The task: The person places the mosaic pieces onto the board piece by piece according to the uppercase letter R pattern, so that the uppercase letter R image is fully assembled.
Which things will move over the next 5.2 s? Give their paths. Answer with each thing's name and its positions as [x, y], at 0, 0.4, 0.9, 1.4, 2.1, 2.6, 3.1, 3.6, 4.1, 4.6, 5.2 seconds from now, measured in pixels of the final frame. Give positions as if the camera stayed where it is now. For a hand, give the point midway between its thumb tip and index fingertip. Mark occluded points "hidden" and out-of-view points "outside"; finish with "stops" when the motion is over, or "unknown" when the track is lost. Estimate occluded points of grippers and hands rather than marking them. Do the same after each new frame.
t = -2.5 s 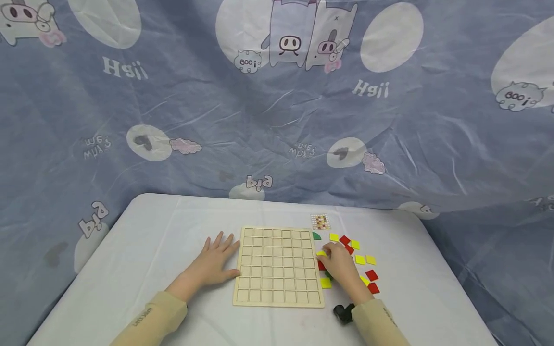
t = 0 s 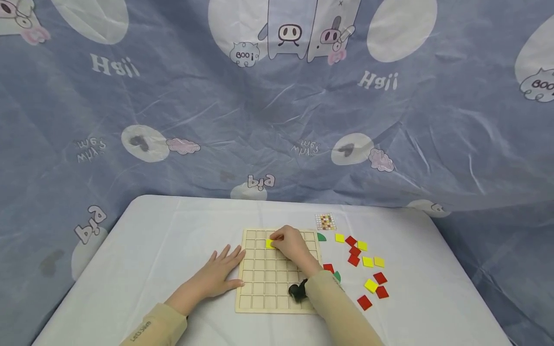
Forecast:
red square tile: [351, 241] [351, 241] [351, 241] [350, 240] [319, 234] [282, 244] stops
right hand: [277, 241] [321, 231] [360, 242] [358, 244] [327, 234] [289, 242] [289, 244] [305, 239] [341, 234] [343, 241] [337, 237]

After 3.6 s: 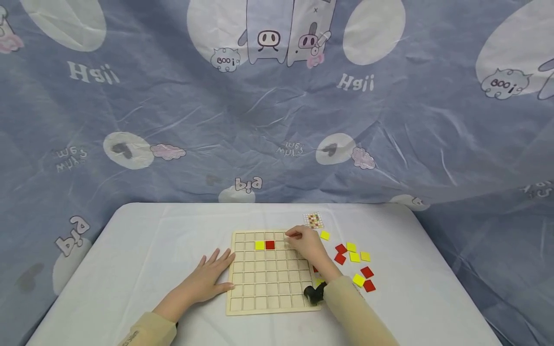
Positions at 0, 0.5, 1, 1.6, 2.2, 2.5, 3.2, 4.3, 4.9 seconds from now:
yellow square tile: [325, 235] [325, 235] [326, 237] [321, 234] [285, 242] [281, 245] stops
green quarter-circle tile: [309, 237] [309, 237] [309, 237] [309, 237] hidden hidden hidden [309, 236] [296, 239]
right hand: [293, 238] [328, 232] [330, 238] [324, 235] [290, 239] [286, 241] [298, 233] [317, 238] [304, 239]

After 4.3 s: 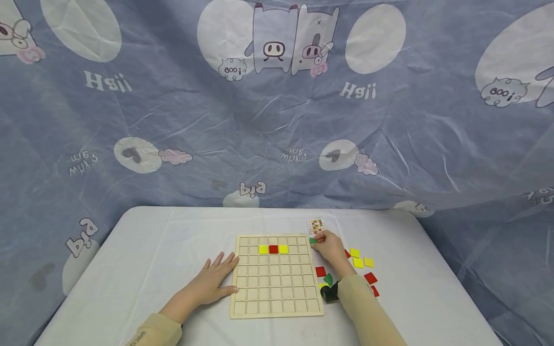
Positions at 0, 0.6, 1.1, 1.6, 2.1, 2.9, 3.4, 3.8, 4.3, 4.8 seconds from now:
green quarter-circle tile: [313, 240] [299, 243] [292, 249] stops
red square tile: [347, 254] [347, 254] [347, 254] [347, 254] [347, 254] [343, 253] [342, 251] [325, 249] [298, 256] [295, 258]
right hand: [320, 243] [307, 243] [299, 248] [298, 248] [313, 244] [350, 254] [349, 255] [332, 251] [303, 254] [300, 256]

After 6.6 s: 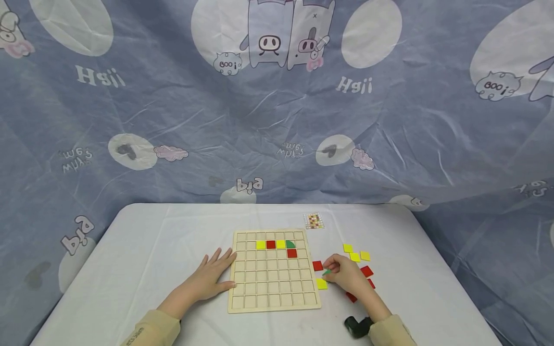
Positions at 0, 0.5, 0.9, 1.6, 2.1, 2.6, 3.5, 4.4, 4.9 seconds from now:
green quarter-circle tile: [327, 272] [308, 264] [295, 263] stops
yellow square tile: [322, 284] [322, 284] [322, 284] [322, 284] [322, 284] [323, 283] [298, 259] [282, 264] [283, 263]
right hand: [331, 274] [313, 260] [300, 260] [299, 260] [323, 276] [327, 285] [305, 259] [287, 262] [308, 251]

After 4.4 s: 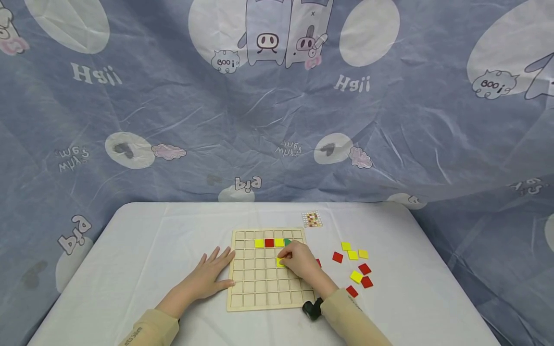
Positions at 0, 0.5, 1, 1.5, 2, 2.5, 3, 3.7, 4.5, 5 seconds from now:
red square tile: [319, 262] [319, 262] [315, 263] [317, 262] [313, 257] [280, 255] [271, 262] stops
right hand: [285, 261] [306, 249] [323, 262] [321, 265] [317, 256] [284, 253] [276, 260] [292, 249] [348, 246] [351, 248]

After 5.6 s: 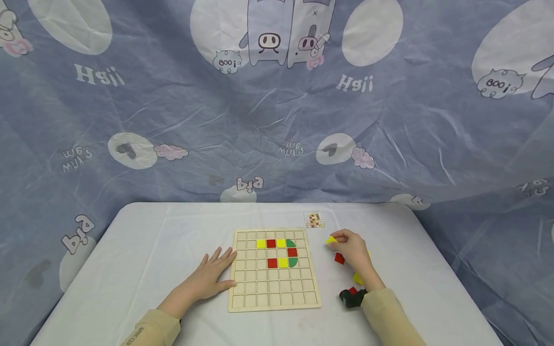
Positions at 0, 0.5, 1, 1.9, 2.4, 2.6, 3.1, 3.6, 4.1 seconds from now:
yellow square tile: [332, 240] [284, 253] [262, 260] stops
red square tile: [339, 259] [339, 259] [339, 259] [339, 259] [339, 259] [339, 259] [341, 257] [329, 254] [289, 251]
right hand: [337, 242] [290, 252] [268, 259] [280, 252] [330, 244] [341, 249] [345, 259] [334, 253] [294, 247]

